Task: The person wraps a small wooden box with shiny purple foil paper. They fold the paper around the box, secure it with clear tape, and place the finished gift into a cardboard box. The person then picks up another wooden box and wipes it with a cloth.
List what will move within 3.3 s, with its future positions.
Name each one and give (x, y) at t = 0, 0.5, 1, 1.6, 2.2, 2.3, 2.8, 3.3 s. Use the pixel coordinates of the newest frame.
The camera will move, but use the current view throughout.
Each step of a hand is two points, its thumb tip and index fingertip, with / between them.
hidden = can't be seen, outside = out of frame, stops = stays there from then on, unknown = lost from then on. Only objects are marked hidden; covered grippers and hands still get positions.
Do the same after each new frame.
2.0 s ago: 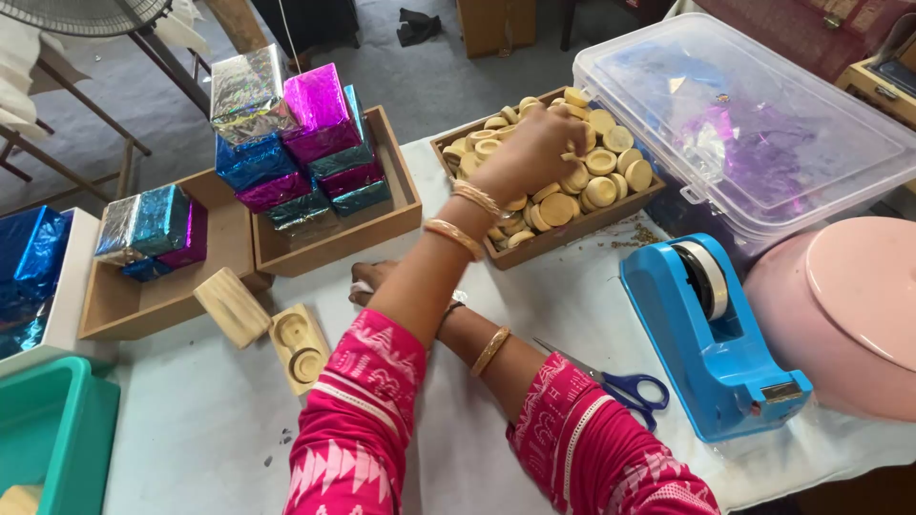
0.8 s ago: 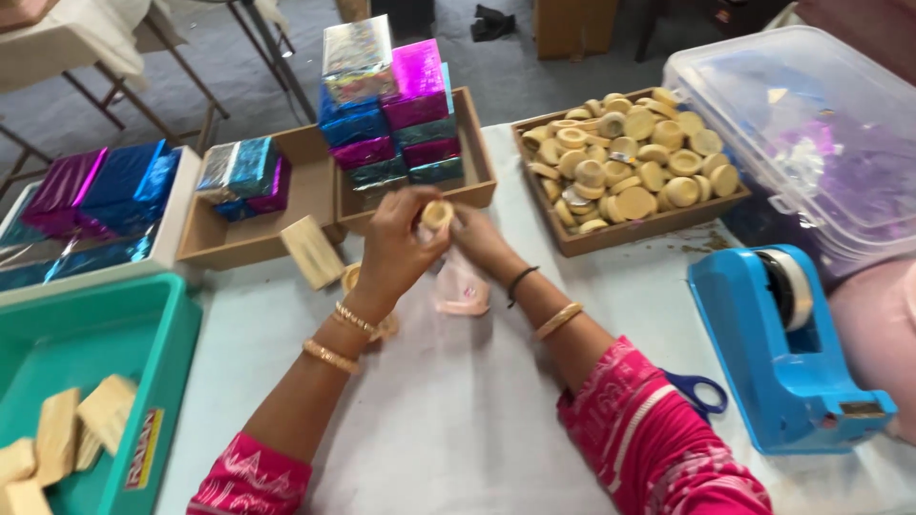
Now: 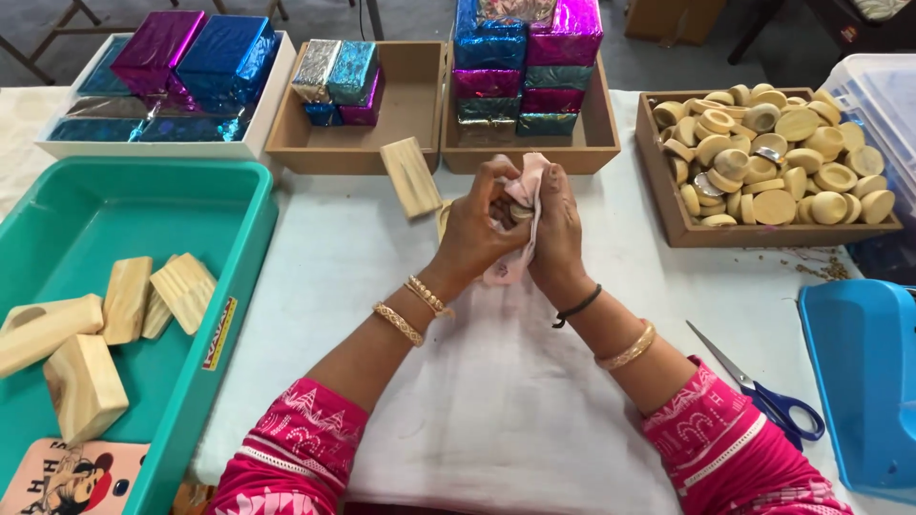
small round wooden cup: (518, 212) (458, 209) (455, 218) (457, 222) hidden hidden hidden hidden
pale pink cloth: (524, 215) (550, 216) (550, 215) (550, 215) (596, 231) (617, 253) (604, 212) (604, 212)
flat wooden box lid: (411, 177) (411, 177) (414, 177) (423, 181) (459, 222) (472, 218) (483, 210) (470, 221)
wooden box base with two round hollows: (448, 222) (448, 222) (458, 241) (470, 239) (474, 261) (480, 259) (489, 229) hidden
left hand: (535, 220)/(513, 174) (455, 226)/(456, 190) (408, 164)/(390, 150) (431, 189)/(416, 145) (452, 278)/(476, 197) (456, 278)/(486, 187) (477, 238)/(480, 185) (505, 239)/(505, 188)
right hand: (560, 172)/(529, 161) (547, 162)/(552, 168) (477, 222)/(475, 204) (479, 281)/(476, 199) (559, 217)/(579, 196) (529, 224)/(546, 179) (515, 227)/(518, 203) (516, 210)/(513, 197)

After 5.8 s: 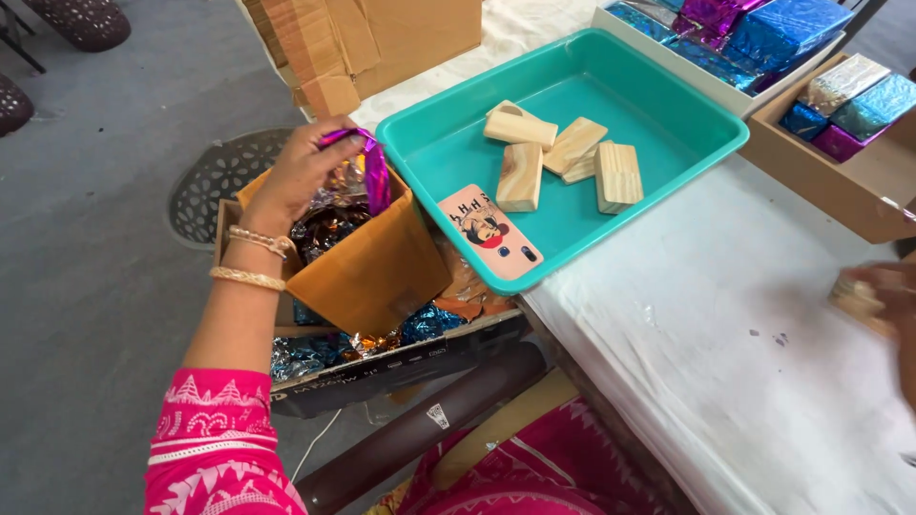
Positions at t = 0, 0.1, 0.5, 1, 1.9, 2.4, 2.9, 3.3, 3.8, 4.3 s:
flat wooden box lid: (863, 293) (889, 301) stops
purple and silver foil sheet: (365, 164) (365, 172) (384, 202) (412, 192) (684, 252) (801, 328) (869, 335) outside outside outside
left hand: (360, 144)/(363, 146) (371, 154)/(375, 157) (387, 210)/(395, 199) (371, 218)/(363, 175) (339, 253)/(338, 242) (332, 261)/(326, 253) (658, 233)/(631, 211) outside outside (900, 307)/outside
right hand: (838, 271)/(820, 273) (714, 244)/(703, 231) (402, 232)/(410, 170) (456, 198)/(461, 183) (765, 258)/(740, 223) (891, 342)/(860, 310) outside outside outside outside

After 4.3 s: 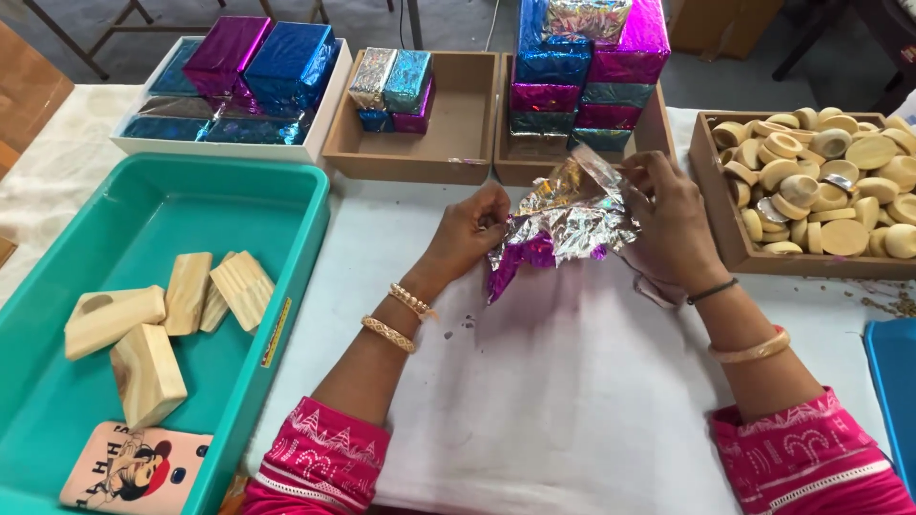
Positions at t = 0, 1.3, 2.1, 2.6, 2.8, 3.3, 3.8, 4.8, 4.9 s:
purple and silver foil sheet: (563, 222) (548, 233) (569, 192) (550, 242) (541, 239) (524, 273) (521, 257) (537, 283) (535, 282)
left hand: (501, 228)/(501, 214) (490, 217)/(503, 208) (516, 213)/(511, 209) (502, 192)/(502, 193) (488, 183)/(490, 183) (504, 223)/(500, 254) (460, 279)/(456, 272) (560, 382)/(576, 307) (560, 383)/(579, 307)
right hand: (622, 188)/(627, 168) (533, 286)/(525, 263) (564, 242)/(560, 234) (565, 240)/(564, 218) (569, 239)/(563, 215) (544, 273)/(539, 270) (569, 314)/(549, 273) (593, 268)/(590, 247) (582, 258)/(585, 243)

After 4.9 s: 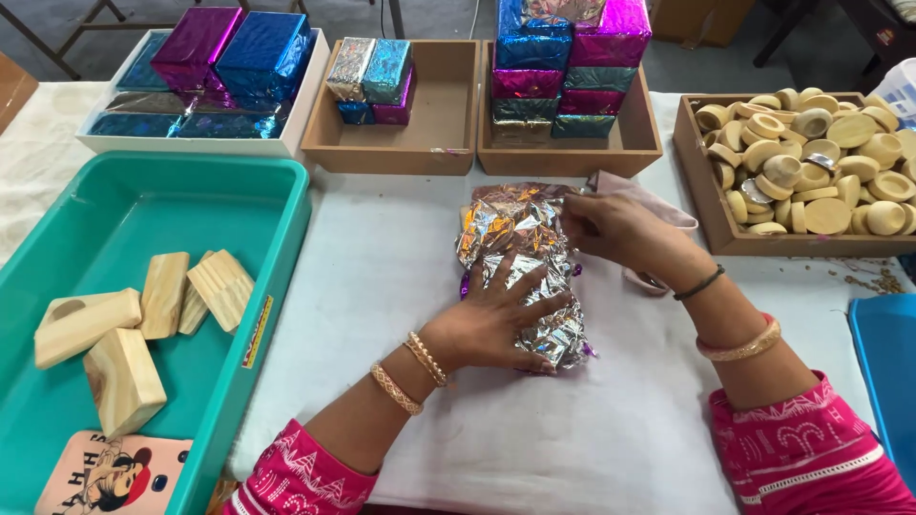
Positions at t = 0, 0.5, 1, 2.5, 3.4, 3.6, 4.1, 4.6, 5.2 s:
purple and silver foil sheet: (524, 275) (523, 285) (517, 288) (528, 286) (531, 292) (528, 285) (527, 297) (523, 298) (533, 306)
left hand: (551, 374)/(568, 298) (482, 282)/(480, 265) (450, 272)/(465, 241) (454, 262)/(459, 244) (517, 346)/(498, 275) (534, 346)/(556, 299) (581, 435)/(615, 376) (557, 361)/(562, 339) (590, 406)/(599, 354)
right hand: (570, 249)/(572, 233) (529, 294)/(516, 277) (491, 296)/(479, 251) (493, 325)/(490, 241) (593, 300)/(595, 270) (559, 274)/(558, 270) (530, 281)/(508, 245) (520, 255)/(496, 224) (501, 228)/(512, 220)

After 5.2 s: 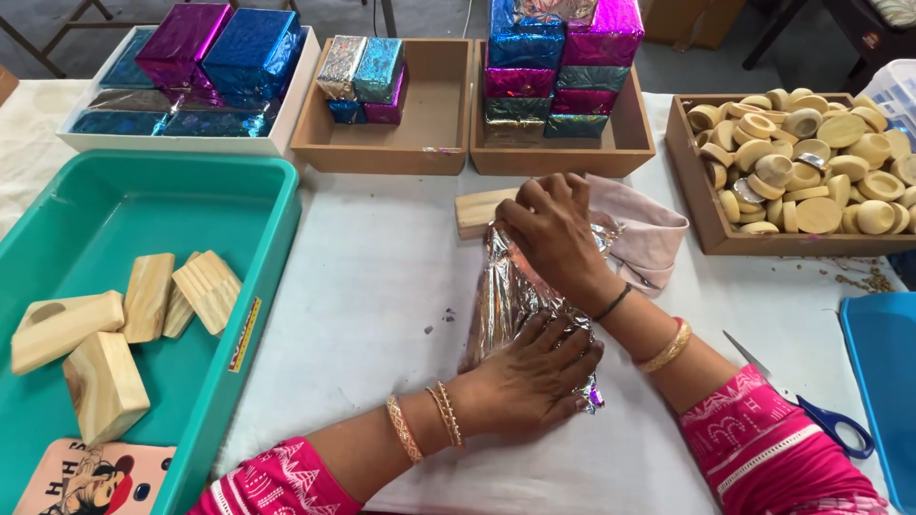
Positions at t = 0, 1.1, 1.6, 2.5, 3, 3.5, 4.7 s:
flat wooden box lid: (488, 206) (488, 206) (493, 215) (537, 236) (527, 271) (525, 277) hidden
wooden box base with two round hollows: (475, 229) (475, 229) (472, 242) (521, 257) (515, 296) (519, 306) hidden
purple and silver foil sheet: (530, 303) (555, 309) (551, 322) (533, 290) (535, 289) (534, 283) (527, 299)
left hand: (587, 404)/(595, 351) (568, 378)/(589, 315) (567, 377)/(585, 311) (513, 294)/(508, 251) (472, 259)/(476, 224) (493, 242)/(474, 200) (505, 269)/(503, 245)
right hand: (497, 225)/(508, 218) (548, 180)/(548, 174) (506, 238)/(503, 194) (547, 271)/(553, 223) (548, 310)/(534, 263) (545, 316)/(534, 257) (578, 307)/(570, 294)

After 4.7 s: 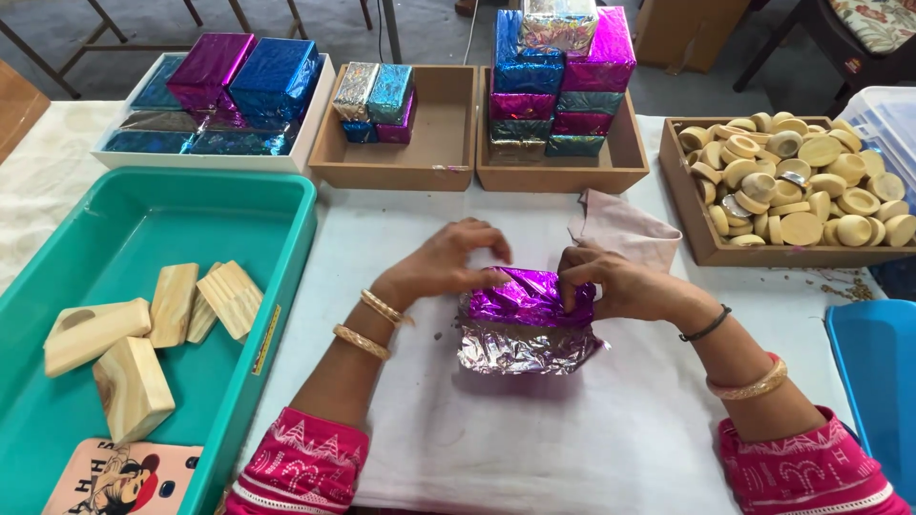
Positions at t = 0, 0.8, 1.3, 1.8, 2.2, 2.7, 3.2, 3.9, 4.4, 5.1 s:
purple and silver foil sheet: (530, 315) (539, 301) (531, 305) (518, 306) (518, 308) (537, 301) (535, 284) (529, 293) (522, 284) (523, 277)
left hand: (508, 286)/(506, 263) (501, 306)/(519, 269) (492, 308)/(515, 268) (457, 274)/(469, 255) (460, 263)/(460, 254) (516, 300)/(517, 253) (515, 304)/(518, 256) (509, 303)/(518, 267) (508, 294)/(520, 264) (505, 323)/(514, 279)
right hand: (579, 323)/(572, 310) (601, 293)/(592, 292) (539, 300)/(520, 263) (542, 306)/(517, 262) (541, 305)/(517, 264) (558, 295)/(537, 249) (594, 263)/(575, 234) (569, 360)/(554, 302) (561, 286)/(554, 274) (558, 270)/(549, 251)

